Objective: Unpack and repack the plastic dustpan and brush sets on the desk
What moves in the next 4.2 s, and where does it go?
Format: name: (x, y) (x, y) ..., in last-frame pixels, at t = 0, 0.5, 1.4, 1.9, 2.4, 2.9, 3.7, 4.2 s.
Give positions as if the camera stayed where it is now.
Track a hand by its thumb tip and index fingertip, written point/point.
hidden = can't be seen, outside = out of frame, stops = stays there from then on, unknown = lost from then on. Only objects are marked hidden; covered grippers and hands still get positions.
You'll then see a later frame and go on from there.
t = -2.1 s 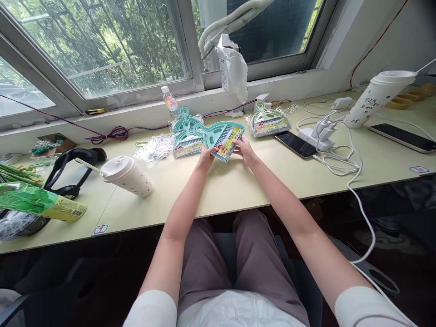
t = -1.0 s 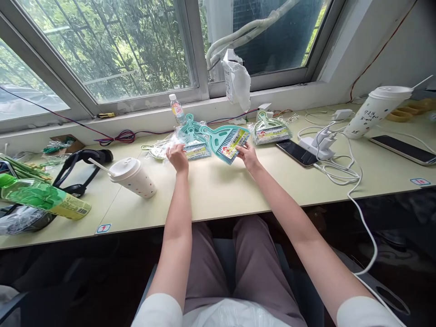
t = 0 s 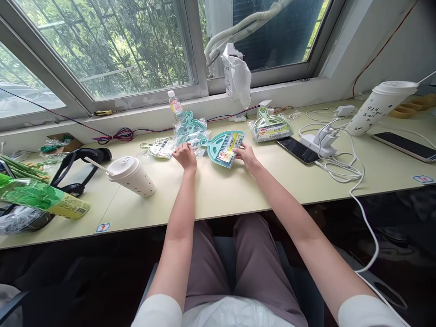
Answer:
teal dustpan and brush set with label: (223, 147) (225, 142) (228, 135) (226, 136) (230, 132) (228, 132) (215, 146) (216, 146)
clear plastic bag: (192, 138) (202, 128) (208, 128) (218, 128) (224, 124) (226, 127) (211, 143) (212, 144)
left hand: (188, 148)/(190, 145) (203, 144)/(204, 138) (214, 140)/(220, 137) (212, 137)/(219, 134) (227, 140)/(221, 134) (222, 148)/(219, 134) (220, 150)/(223, 139) (221, 149)/(223, 138)
right hand: (232, 150)/(234, 145) (233, 147)/(235, 142) (233, 141)/(237, 138) (233, 141)/(238, 138) (234, 139)/(239, 136) (233, 142)/(238, 138) (222, 153)/(224, 145) (223, 152)/(225, 145)

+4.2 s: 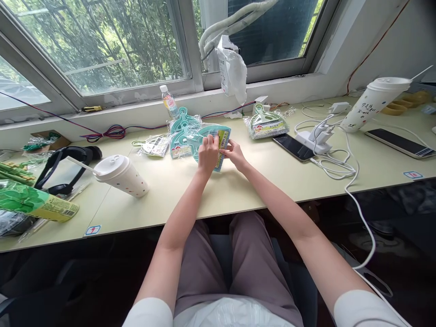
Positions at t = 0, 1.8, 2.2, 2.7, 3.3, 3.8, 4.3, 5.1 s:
teal dustpan and brush set with label: (211, 144) (224, 131) (231, 126) (235, 124) (224, 134) (223, 134) (215, 137) (219, 142)
clear plastic bag: (206, 141) (224, 130) (231, 126) (236, 125) (224, 137) (224, 138) (216, 139) (219, 144)
left hand: (216, 146)/(218, 135) (218, 143)/(210, 132) (231, 146)/(232, 144) (233, 145)/(233, 142) (223, 148)/(222, 144) (222, 149)/(220, 143) (208, 147)/(205, 143) (212, 153)/(208, 152)
right hand: (218, 150)/(220, 142) (230, 141)/(235, 137) (236, 137)/(241, 133) (237, 135)/(244, 129) (230, 143)/(235, 138) (230, 145)/(234, 140) (240, 139)/(238, 138) (234, 143)/(237, 144)

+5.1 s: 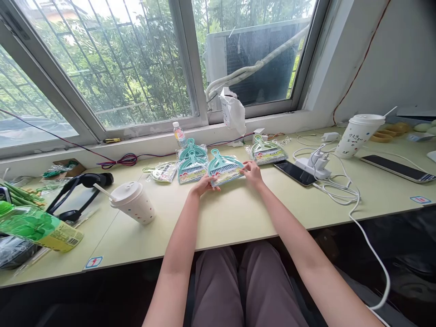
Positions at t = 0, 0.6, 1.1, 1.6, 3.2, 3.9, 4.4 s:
teal dustpan and brush set with label: (225, 168) (231, 161) (197, 147) (154, 170) (161, 167) (164, 171) (164, 171)
clear plastic bag: (225, 170) (231, 163) (197, 149) (157, 170) (163, 167) (166, 172) (166, 172)
teal dustpan: (192, 166) (192, 166) (192, 166) (192, 166) (192, 166) (192, 166) (211, 166)
small teal brush: (193, 169) (193, 169) (193, 169) (193, 169) (193, 169) (193, 169) (210, 169)
yellow printed label card: (192, 175) (192, 175) (192, 175) (192, 175) (192, 175) (192, 175) (217, 174)
clear plastic bag: (192, 170) (192, 170) (192, 170) (192, 170) (192, 170) (192, 170) (213, 168)
left hand: (218, 179)/(215, 177) (224, 171)/(221, 169) (191, 160)/(189, 158) (156, 180)/(149, 179) (162, 179)/(154, 176) (176, 171)/(169, 165) (212, 179)/(210, 175)
right hand: (239, 169)/(242, 170) (245, 169)/(248, 162) (242, 166)/(241, 163) (241, 168)/(239, 164) (242, 165)/(238, 166) (239, 167)/(236, 168) (233, 173)/(232, 172)

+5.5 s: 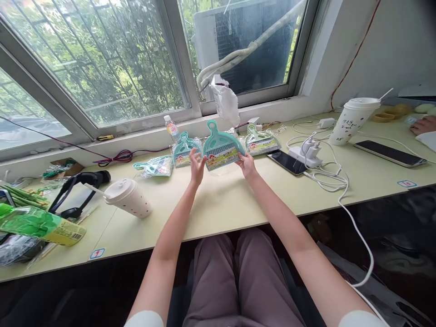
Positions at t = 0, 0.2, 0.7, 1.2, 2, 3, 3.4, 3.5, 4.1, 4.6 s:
teal dustpan: (221, 145) (214, 154) (207, 151) (199, 151) (217, 154) (232, 151) (228, 154) (228, 155) (221, 160) (225, 162)
small teal brush: (222, 150) (214, 158) (209, 154) (202, 154) (220, 158) (233, 155) (230, 157) (229, 157) (222, 163) (224, 169)
yellow printed label card: (223, 159) (217, 165) (216, 163) (270, 146) (287, 188) stops
clear plastic bag: (222, 152) (215, 160) (208, 154) (204, 153) (212, 150) (187, 154) (175, 158) (167, 161) (160, 166) (160, 166)
left hand: (207, 156)/(201, 149) (208, 157)/(207, 159) (203, 158)/(201, 156) (195, 156)/(194, 154) (201, 155)/(211, 155) (188, 158)/(190, 156) (184, 159)/(190, 156) (180, 160)/(187, 155) (205, 158)/(210, 158) (217, 158)/(216, 155)
right hand: (235, 153)/(237, 151) (228, 156)/(230, 156) (224, 158)/(227, 166) (263, 152)/(260, 149) (229, 159)/(232, 160) (244, 159)/(248, 157) (241, 160)/(244, 157) (240, 160)/(243, 157) (234, 162)/(235, 158) (223, 161)/(223, 158)

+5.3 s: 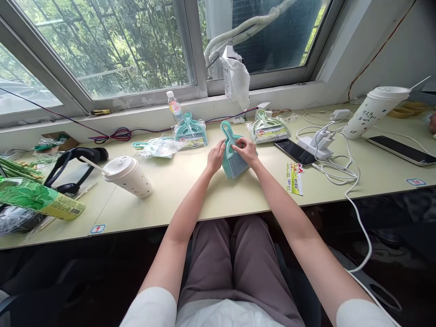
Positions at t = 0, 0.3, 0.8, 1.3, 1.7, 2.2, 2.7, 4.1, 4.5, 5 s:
teal dustpan: (236, 155) (236, 157) (214, 162) (209, 165) (227, 172) (235, 180) (244, 155) (232, 155) (235, 155) (231, 158)
small teal brush: (234, 158) (234, 159) (252, 147) (256, 163) (242, 162) (246, 164) (241, 163) (232, 159) (235, 158) (232, 162)
left hand: (224, 144)/(228, 140) (222, 145)/(226, 142) (201, 151)/(205, 154) (197, 151)/(198, 154) (218, 153)/(215, 165) (231, 164)/(222, 168) (222, 151)/(224, 155) (211, 149)/(218, 148) stops
right hand: (232, 146)/(236, 147) (232, 146)/(235, 147) (252, 138)/(254, 138) (245, 156)/(251, 153) (237, 154)/(240, 152) (238, 154)/(241, 153) (234, 157)/(236, 155) (225, 154)/(223, 150) (227, 155)/(224, 151) (225, 158)/(221, 154)

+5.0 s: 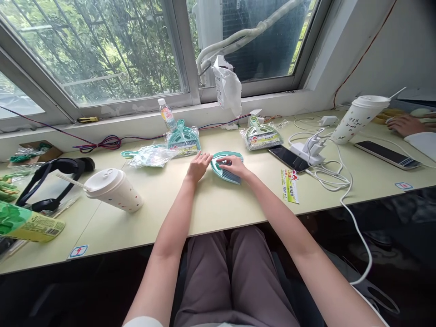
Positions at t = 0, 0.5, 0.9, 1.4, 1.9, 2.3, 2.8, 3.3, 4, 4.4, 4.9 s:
teal dustpan: (227, 166) (231, 164) (235, 162) (233, 159) (233, 158) (230, 156) (226, 163) (219, 160) (213, 154) (214, 153) (218, 147)
small teal brush: (228, 170) (231, 166) (237, 165) (235, 161) (235, 160) (230, 158) (227, 165) (221, 161) (212, 155) (213, 153) (216, 149)
yellow printed label card: (290, 185) (290, 185) (290, 185) (290, 185) (290, 185) (290, 185) (272, 187) (253, 188) (220, 157) (222, 156) (226, 153)
left hand: (206, 160)/(214, 158) (213, 159)/(219, 157) (212, 161)/(217, 158) (212, 160)/(217, 159) (213, 159)/(219, 160) (225, 152)/(221, 148) (219, 162)/(213, 155) (210, 151)/(212, 154) (210, 153)/(206, 150) (222, 161)/(205, 148) (221, 162)/(210, 147)
right hand: (220, 166)/(217, 162) (220, 157)/(220, 157) (224, 165)/(218, 159) (225, 165)/(219, 158) (224, 165)/(219, 158) (223, 158)/(220, 150) (269, 173)/(266, 167) (256, 197)/(252, 192) (217, 156)/(216, 156) (219, 155)/(215, 153) (228, 151)/(235, 142)

